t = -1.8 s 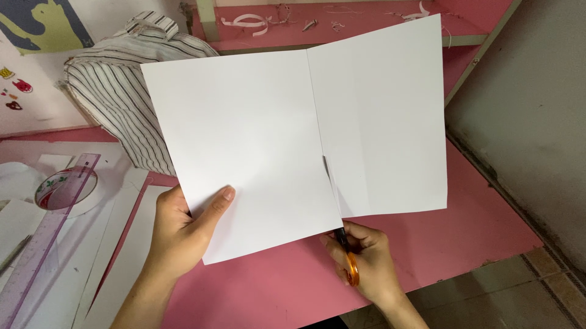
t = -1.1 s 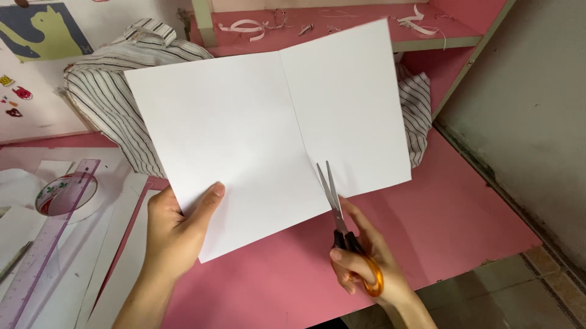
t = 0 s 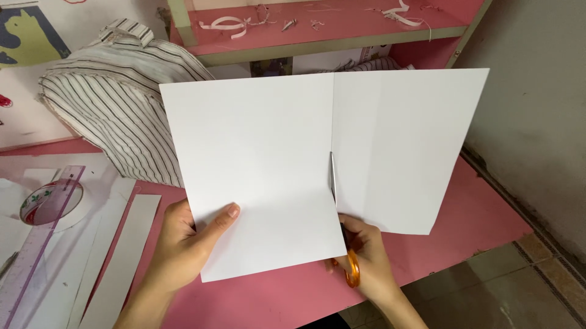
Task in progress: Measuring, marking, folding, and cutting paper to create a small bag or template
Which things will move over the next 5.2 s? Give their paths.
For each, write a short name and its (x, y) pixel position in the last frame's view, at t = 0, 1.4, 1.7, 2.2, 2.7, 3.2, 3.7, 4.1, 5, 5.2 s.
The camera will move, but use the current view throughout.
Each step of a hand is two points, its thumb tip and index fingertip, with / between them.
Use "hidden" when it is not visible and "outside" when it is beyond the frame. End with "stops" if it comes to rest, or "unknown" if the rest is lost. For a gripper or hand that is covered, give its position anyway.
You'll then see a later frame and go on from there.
orange-handled scissors: (343, 233) (347, 254) (348, 258) (348, 260) (350, 262) (349, 260) (347, 247) (347, 253) (322, 203) (325, 207)
large white paper piece: (256, 174) (259, 176) (260, 176) (259, 176) (261, 176) (263, 178) (251, 229) (256, 235) stops
narrow white paper piece: (398, 151) (394, 148) (391, 147) (392, 149) (397, 149) (394, 149) (356, 159) (367, 168) stops
left hand: (236, 209)/(198, 233) (238, 210)/(218, 232) (238, 209)/(220, 231) (238, 209)/(230, 227) (239, 210)/(216, 233) (241, 213)/(238, 212) (216, 191)/(217, 186) (225, 200)/(224, 198) stops
right hand: (323, 246)/(314, 230) (332, 250)/(320, 243) (334, 251)/(320, 244) (337, 253)/(334, 257) (335, 247)/(338, 260) (337, 253)/(320, 239) (341, 272)/(322, 250) (325, 261)/(317, 236) (320, 258)/(313, 229) (335, 266)/(315, 231)

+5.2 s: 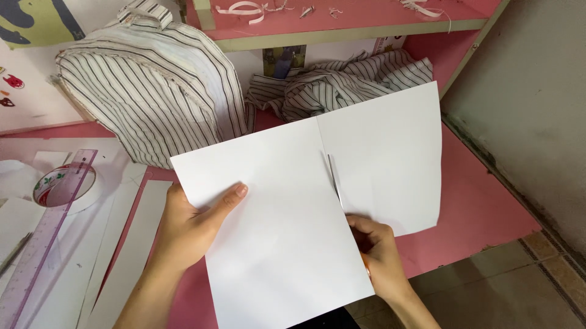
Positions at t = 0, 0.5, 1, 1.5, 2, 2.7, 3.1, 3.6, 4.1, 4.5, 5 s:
orange-handled scissors: (339, 198) (340, 201) (339, 198) (334, 185) (330, 177) (346, 196) (354, 223) (330, 173) stops
right hand: (348, 257)/(329, 223) (352, 261)/(329, 221) (342, 253)/(327, 221) (336, 248)/(328, 221) (338, 247)/(329, 221) (340, 250)/(330, 222) (337, 233)/(322, 200) (320, 215)/(315, 198) (324, 222)/(314, 199) (323, 220)/(314, 201) (321, 219)/(313, 196)

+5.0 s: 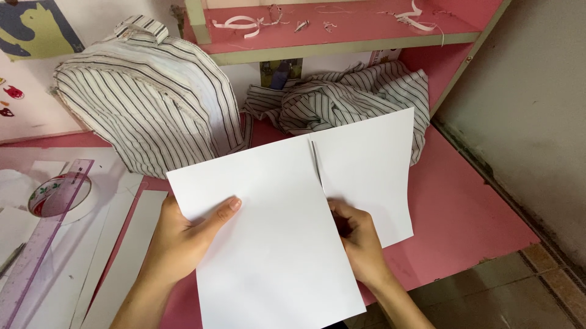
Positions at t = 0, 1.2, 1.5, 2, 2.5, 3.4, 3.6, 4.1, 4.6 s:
orange-handled scissors: (321, 185) (338, 216) (336, 212) (329, 181) (326, 171) (324, 165) stops
narrow white paper piece: (365, 175) (368, 181) (372, 187) (373, 189) (369, 188) stops
left hand: (236, 203)/(236, 190) (237, 206)/(237, 191) (241, 209)/(245, 196) (241, 209)/(244, 193) (240, 209)/(243, 197) stops

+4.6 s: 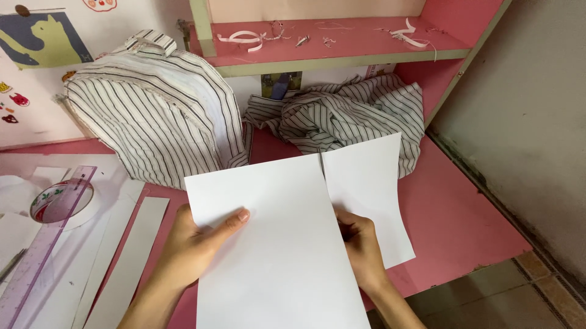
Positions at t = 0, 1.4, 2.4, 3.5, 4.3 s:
orange-handled scissors: (324, 174) (329, 221) (216, 273) (176, 256) (176, 256)
large white paper piece: (270, 249) (178, 284) (26, 265) stops
narrow white paper piece: (365, 196) (356, 216) (356, 216) (308, 264) (287, 265)
left hand: (245, 215)/(246, 207) (164, 247)/(160, 225) outside/(247, 291) (268, 246)/(257, 275) (283, 263)/(277, 225)
right hand: (317, 234)/(307, 224) (304, 235)/(315, 209) (284, 244)/(271, 237) (349, 222)/(336, 211) (298, 251)/(288, 234)

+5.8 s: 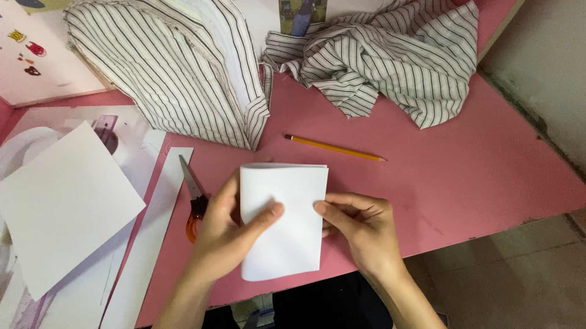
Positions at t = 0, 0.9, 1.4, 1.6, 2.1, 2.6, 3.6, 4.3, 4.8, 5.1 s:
narrow white paper piece: (284, 221) (287, 242) (285, 245) (285, 239) (285, 242) (282, 249) (286, 241) (299, 224) (300, 208) (315, 207)
left hand: (280, 204)/(271, 171) (285, 203)/(275, 188) (283, 201)/(279, 179) (274, 196)/(276, 195) (274, 197)/(271, 206) (273, 200)/(271, 207) (263, 189)/(224, 212) (277, 230)/(221, 241) (254, 227)/(255, 228) (310, 247)/(287, 172)
right hand: (319, 207)/(316, 198) (326, 205)/(322, 183) (327, 203)/(324, 191) (330, 202)/(328, 189) (339, 208)/(331, 193) (337, 213)/(332, 198) (330, 199)/(330, 190) (349, 192)/(352, 184) (357, 188)/(360, 184) (374, 201)/(371, 196)

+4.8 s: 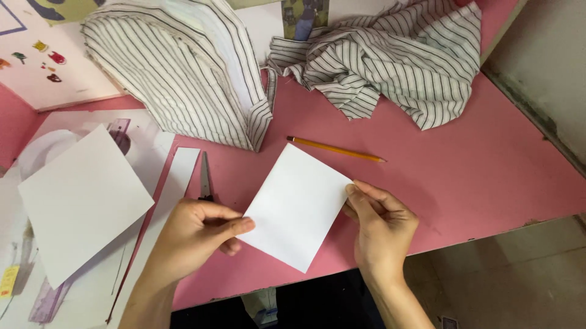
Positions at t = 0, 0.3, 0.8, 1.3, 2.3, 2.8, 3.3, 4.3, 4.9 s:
narrow white paper piece: (296, 207) (312, 206) (318, 228) (303, 203) (293, 186) (292, 187) (291, 185) (291, 186) (287, 167)
left hand: (251, 224)/(253, 225) (303, 244)/(283, 172) (301, 200)/(306, 154) (277, 166)/(279, 151) (277, 217)/(276, 197) (296, 231)/(283, 212) (296, 222)/(287, 207) (304, 230)/(281, 201) (283, 198)/(284, 176)
right hand: (352, 188)/(355, 183) (368, 200)/(365, 196) (358, 258)/(375, 189) (341, 275)/(335, 234) (343, 205)/(348, 183) (327, 228)/(328, 209) (330, 232)/(318, 215) (327, 228)/(317, 208) (314, 181)/(300, 179)

